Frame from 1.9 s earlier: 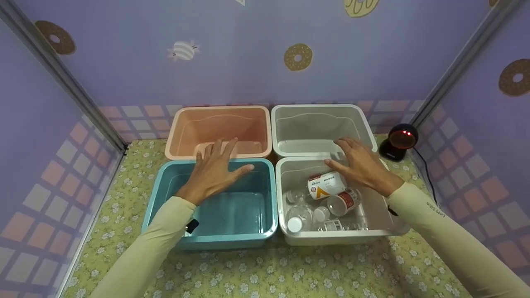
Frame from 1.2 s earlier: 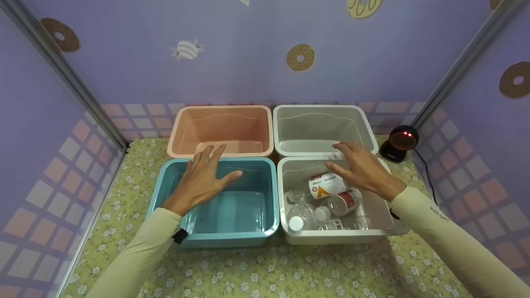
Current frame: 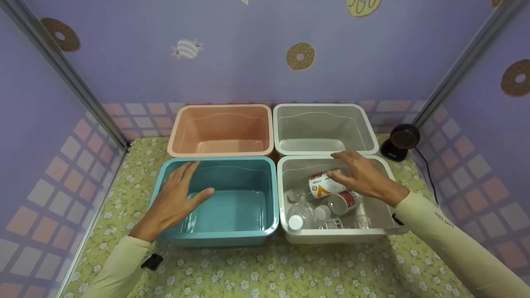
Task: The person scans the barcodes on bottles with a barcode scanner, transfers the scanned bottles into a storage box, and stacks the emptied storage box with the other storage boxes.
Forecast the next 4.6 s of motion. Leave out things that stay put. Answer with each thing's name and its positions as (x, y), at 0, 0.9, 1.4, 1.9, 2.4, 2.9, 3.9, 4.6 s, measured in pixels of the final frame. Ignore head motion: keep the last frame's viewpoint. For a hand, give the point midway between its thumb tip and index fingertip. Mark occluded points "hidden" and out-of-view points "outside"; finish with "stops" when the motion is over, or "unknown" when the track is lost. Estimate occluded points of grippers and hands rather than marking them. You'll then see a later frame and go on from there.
clear water bottle with narrow red label and white cap: (301, 214) (301, 214) (301, 214) (301, 214) (301, 214) (301, 214) (304, 208) (307, 197)
left hand: (202, 172) (180, 185) (168, 197) (166, 203) (167, 205) unknown
right hand: (326, 161) (322, 168) (314, 179) (310, 188) (304, 200) (300, 209) (297, 211) (308, 192)

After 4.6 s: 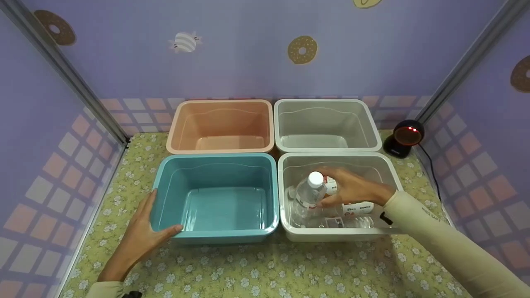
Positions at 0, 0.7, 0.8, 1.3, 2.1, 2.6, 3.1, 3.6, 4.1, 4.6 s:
clear water bottle with narrow red label and white cap: (308, 195) (317, 187) (319, 185) (324, 178) (352, 159) (371, 150) (387, 140) (418, 132) (431, 138) (421, 146)
right hand: (309, 190) (319, 177) (320, 174) (334, 168) (362, 152) (380, 146) (398, 137) (427, 130) (438, 134) (426, 142)

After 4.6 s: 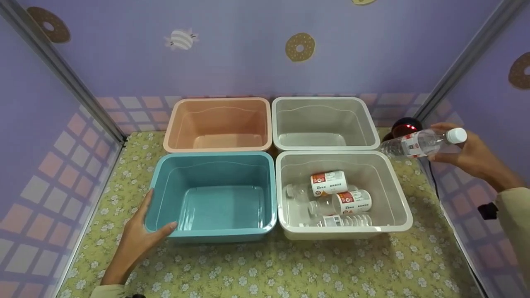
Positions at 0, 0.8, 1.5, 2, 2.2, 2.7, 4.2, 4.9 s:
clear water bottle with narrow red label and white cap: (419, 144) (409, 151) (404, 154) (402, 155) (401, 155) (399, 153) (399, 146) (399, 138)
right hand: (424, 140) (409, 149) (398, 153) (396, 154) (394, 155) (391, 154) (395, 144) (394, 135)

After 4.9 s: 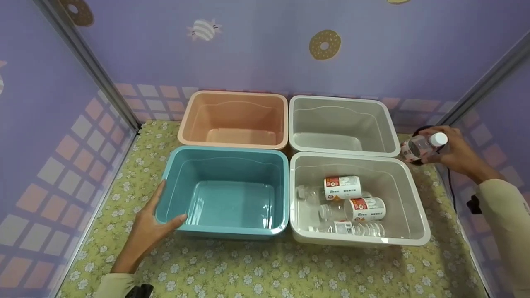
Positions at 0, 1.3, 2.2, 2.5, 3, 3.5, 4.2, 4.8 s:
clear water bottle with narrow red label and white cap: (421, 147) (433, 137) (429, 136) (421, 135) (405, 134) (386, 132) (364, 133) (348, 135)
right hand: (416, 144) (439, 130) (427, 123) (414, 122) (395, 127) (379, 129) (360, 131) (344, 132)

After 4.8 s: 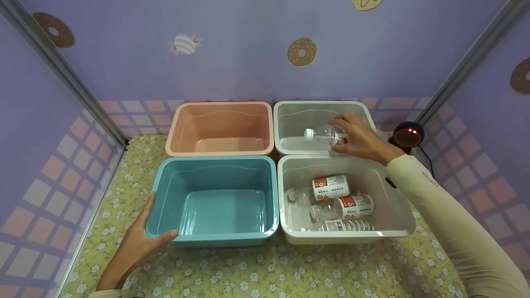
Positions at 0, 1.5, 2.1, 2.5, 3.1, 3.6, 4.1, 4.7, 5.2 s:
clear water bottle with narrow red label and white cap: (331, 136) (320, 135) (316, 137) (314, 139) (313, 139) hidden hidden hidden hidden
right hand: (327, 133) (314, 132) (312, 134) (311, 136) (311, 136) (314, 135) (318, 142) (323, 155) (323, 166)

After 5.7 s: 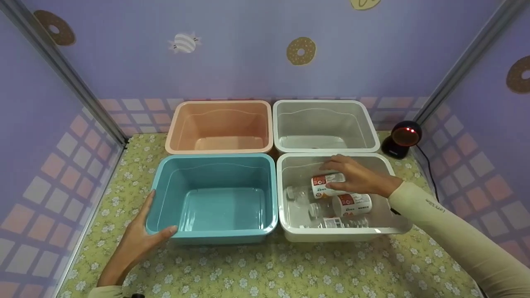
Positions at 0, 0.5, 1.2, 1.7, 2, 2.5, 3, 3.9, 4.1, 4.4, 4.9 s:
clear bottle with white label and orange Y mark: (321, 187) (321, 187) (321, 187) (320, 187) (321, 188) (320, 188) (320, 182) (331, 164) (336, 160) (342, 157) (356, 149)
right hand: (319, 175) (318, 184) (317, 186) (321, 186) (321, 187) (319, 189) (318, 178) (335, 163) (340, 160) (347, 157) (363, 151)

